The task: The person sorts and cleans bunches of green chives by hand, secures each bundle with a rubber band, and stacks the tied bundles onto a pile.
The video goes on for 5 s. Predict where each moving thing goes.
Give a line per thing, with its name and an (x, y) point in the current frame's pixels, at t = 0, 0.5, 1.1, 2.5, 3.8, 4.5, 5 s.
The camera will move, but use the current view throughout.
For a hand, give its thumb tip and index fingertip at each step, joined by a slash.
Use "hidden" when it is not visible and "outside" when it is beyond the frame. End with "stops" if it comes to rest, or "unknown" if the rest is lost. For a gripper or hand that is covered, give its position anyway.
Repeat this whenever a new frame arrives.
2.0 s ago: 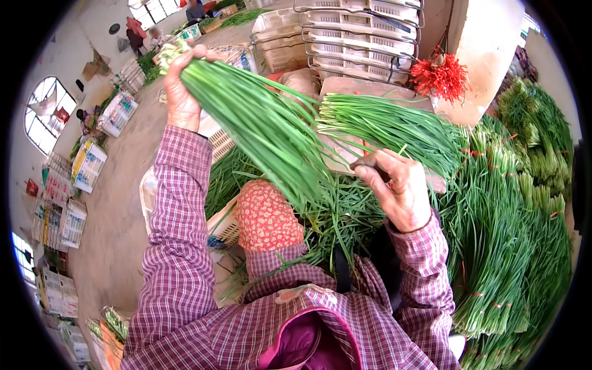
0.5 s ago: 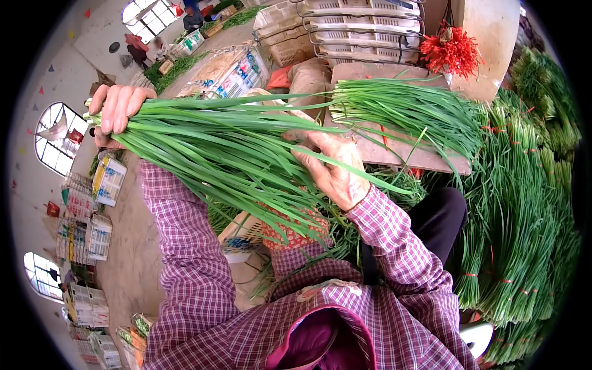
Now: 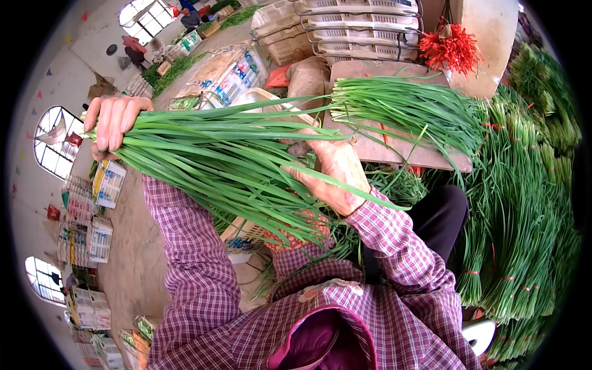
bunch of green chives: (211, 155) (214, 157) (214, 153) (201, 137) (210, 137) (218, 143) (236, 148)
left hand: (94, 156)/(88, 131) (98, 153)/(93, 130) (110, 150)/(103, 127) (90, 118)/(91, 102) (107, 118)/(108, 97) (118, 111)/(123, 91) (111, 121)/(112, 107)
right hand: (288, 165)/(290, 140) (288, 164)/(288, 134) (270, 156)/(272, 142) (305, 170)/(306, 163) (281, 157)/(287, 147) (287, 155)/(297, 148) (362, 172)/(371, 170)

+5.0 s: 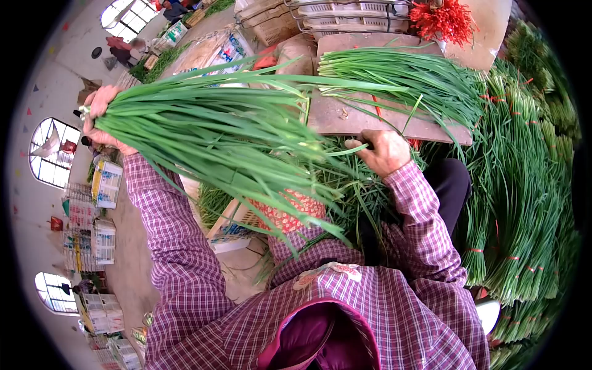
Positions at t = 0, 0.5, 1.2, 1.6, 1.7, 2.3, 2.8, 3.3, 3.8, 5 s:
bunch of green chives: (215, 131) (211, 135) (213, 134) (211, 134) (211, 133) (215, 139) (219, 139) (216, 137) (216, 138) (214, 149)
left hand: (87, 123)/(87, 109) (88, 125)/(89, 113) (97, 127)/(98, 111) (98, 124)/(100, 111) (98, 124)/(100, 112) (102, 125)/(104, 114) (100, 127)/(101, 119) (107, 127)/(107, 114) (109, 131)/(110, 118) (115, 146)/(115, 135)
right hand: (351, 146)/(362, 144) (322, 189)/(325, 178) (312, 167)/(308, 156) (290, 130)/(304, 120) (286, 130)/(300, 120) (327, 109)/(341, 92) (358, 72)/(348, 90) (309, 169)/(307, 156) (295, 162)/(282, 147) (271, 167)/(261, 155)

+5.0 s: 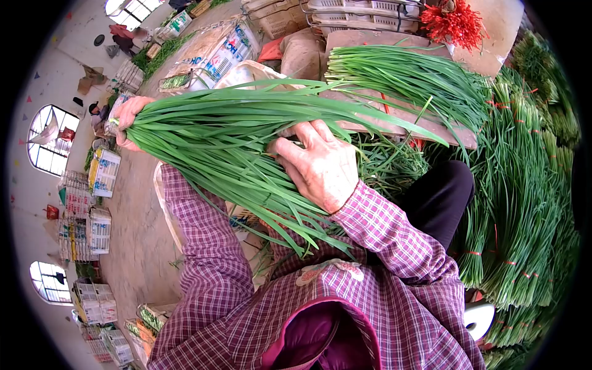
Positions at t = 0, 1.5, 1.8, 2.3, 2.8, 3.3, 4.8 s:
bunch of green chives: (222, 141) (232, 138) (236, 141) (253, 154) (235, 158) (225, 148) (230, 149)
left hand: (116, 133)/(116, 121) (146, 125)/(147, 110) (154, 122)/(157, 106) (186, 112)/(186, 93) (161, 122)/(158, 111) (114, 132)/(120, 124) (125, 124)/(128, 112)
right hand: (286, 162)/(277, 150) (266, 160)/(260, 134) (261, 167)/(262, 136) (304, 153)/(297, 142) (403, 128)/(407, 123) (379, 195)/(385, 188) (264, 160)/(270, 151)

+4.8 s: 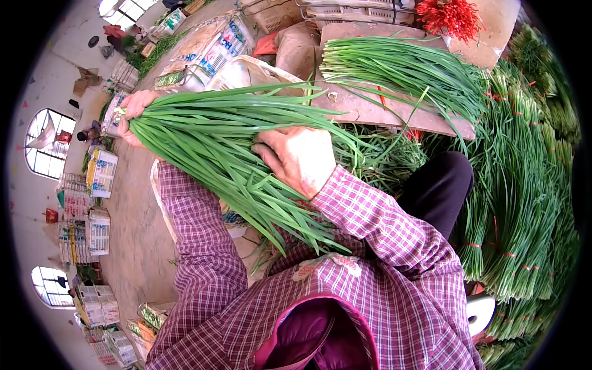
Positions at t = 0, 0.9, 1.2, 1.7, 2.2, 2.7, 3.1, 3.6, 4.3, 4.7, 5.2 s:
bunch of green chives: (226, 143) (216, 153) (216, 152) (221, 153) (224, 155) (226, 160) (228, 155) stops
left hand: (120, 122)/(123, 109) (111, 132)/(112, 131) (114, 122)/(117, 121) (114, 136)/(117, 132) (116, 134)/(118, 130) (114, 136)/(119, 136) (114, 138)/(119, 137) (114, 137)/(120, 138) (115, 141)/(119, 137) (126, 128)/(129, 130) (117, 142)/(121, 141)
right hand: (259, 153)/(265, 144) (321, 173)/(319, 167) (289, 164)/(291, 148) (359, 146)/(357, 164) (330, 158)/(340, 152) (373, 119)/(365, 128) (338, 125)/(342, 124) (333, 113)/(335, 100) (326, 119)/(331, 107) (367, 113)/(366, 126) (323, 174)/(320, 165)

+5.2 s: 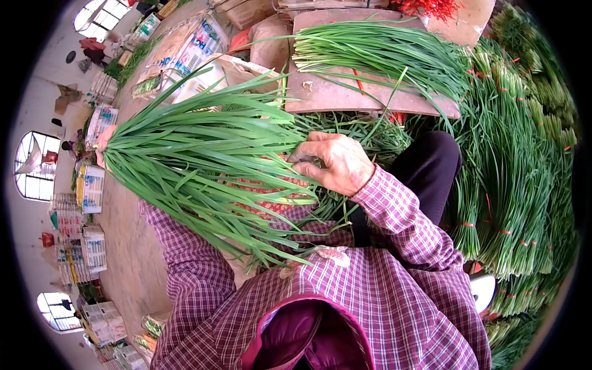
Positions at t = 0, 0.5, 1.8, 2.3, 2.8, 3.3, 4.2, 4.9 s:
bunch of green chives: (205, 157) (203, 156) (244, 175) (260, 185) (252, 191) (259, 185) stops
left hand: (96, 158)/(99, 157) (98, 164)/(102, 159) (332, 203)/(340, 196) (347, 223)/(348, 224) (351, 215)/(349, 217) (343, 224)/(340, 227) stops
right hand: (300, 168)/(296, 160) (327, 133)/(329, 145) (361, 131)/(355, 133) (256, 178)/(257, 175) (232, 176)/(230, 169) (268, 100)/(279, 105) (254, 103)/(262, 101) (248, 109)/(245, 106)

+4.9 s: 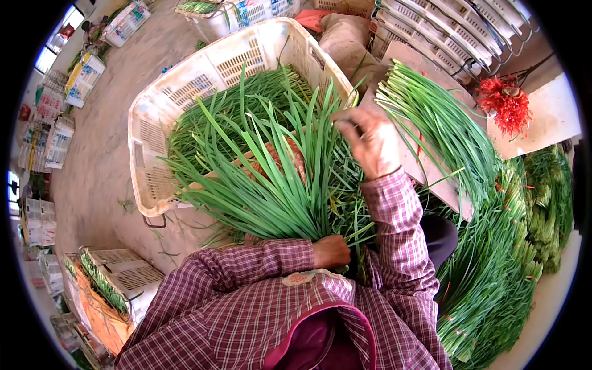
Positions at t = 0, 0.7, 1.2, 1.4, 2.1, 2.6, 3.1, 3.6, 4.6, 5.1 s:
left hand: (336, 261)/(333, 259) (338, 258)/(331, 259) (337, 260)/(332, 258) (337, 261)/(332, 258) (338, 260)/(333, 261) (336, 259)/(332, 259) (340, 260)/(335, 258) (345, 255)/(343, 253) (346, 257)/(354, 250) (336, 261)/(340, 255)
right hand: (338, 124)/(337, 118) (290, 156)/(297, 142) (283, 159)/(286, 146) (281, 159)/(282, 147) (298, 145)/(305, 143) (337, 122)/(340, 113) (271, 111)/(275, 112) (239, 141)/(235, 133) (244, 154)/(256, 146) (272, 86)/(276, 97)

